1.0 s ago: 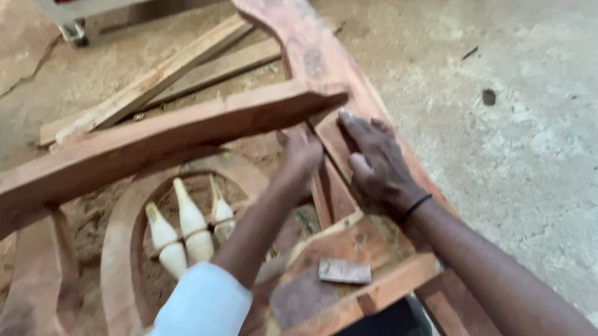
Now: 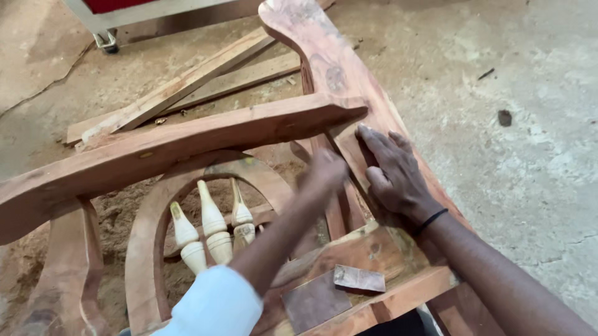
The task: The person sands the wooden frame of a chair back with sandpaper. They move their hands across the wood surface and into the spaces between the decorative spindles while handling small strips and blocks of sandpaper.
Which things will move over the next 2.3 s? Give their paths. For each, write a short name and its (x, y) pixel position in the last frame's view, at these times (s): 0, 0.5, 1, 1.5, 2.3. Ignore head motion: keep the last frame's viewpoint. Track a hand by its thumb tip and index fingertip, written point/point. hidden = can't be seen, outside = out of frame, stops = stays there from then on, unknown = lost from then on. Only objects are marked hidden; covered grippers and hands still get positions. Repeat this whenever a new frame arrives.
small piece of sandpaper: (342, 168) (331, 147) (356, 181) (365, 199) (365, 210)
left hand: (337, 172)/(337, 169) (338, 167)/(340, 163) (356, 177)/(359, 180) (359, 187)/(357, 181) (361, 197)/(365, 193)

